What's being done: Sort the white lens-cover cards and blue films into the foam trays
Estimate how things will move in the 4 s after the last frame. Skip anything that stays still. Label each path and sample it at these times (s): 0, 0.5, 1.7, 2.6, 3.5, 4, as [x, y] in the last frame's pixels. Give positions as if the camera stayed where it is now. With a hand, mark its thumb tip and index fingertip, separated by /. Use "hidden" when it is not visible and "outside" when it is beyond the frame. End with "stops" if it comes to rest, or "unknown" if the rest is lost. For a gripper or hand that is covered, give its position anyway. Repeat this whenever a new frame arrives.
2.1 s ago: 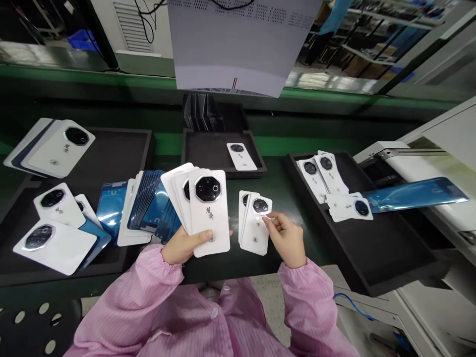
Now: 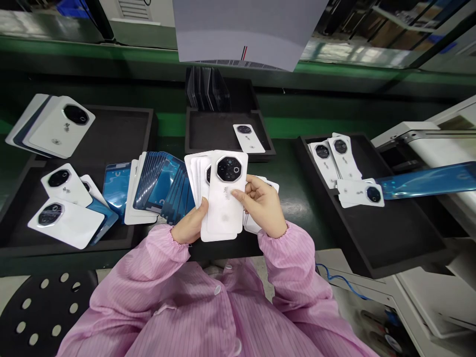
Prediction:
white lens-cover card: [227, 192] [226, 190] [232, 196] [230, 189] [263, 203] [263, 203]
white lens-cover card: hidden hidden hidden hidden [217, 198] [230, 190]
left hand: [207, 195]/[228, 191] [207, 196]/[229, 191] [206, 198]/[227, 196] [210, 198]/[230, 194] [218, 208]/[228, 199] [210, 196]/[226, 192]
right hand: [233, 192]/[234, 179] [233, 189]/[234, 178] [236, 203]/[241, 201] [234, 198]/[238, 194] [236, 195]/[240, 185] [235, 207]/[240, 202]

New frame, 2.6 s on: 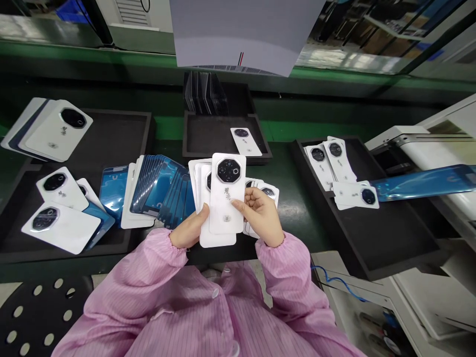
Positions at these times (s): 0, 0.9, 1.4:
white lens-cover card: [227, 193] [260, 207] [260, 207]
white lens-cover card: hidden [215, 202] [227, 194]
left hand: [208, 202]/[228, 198] [215, 212]/[225, 203] [208, 200]/[223, 195]

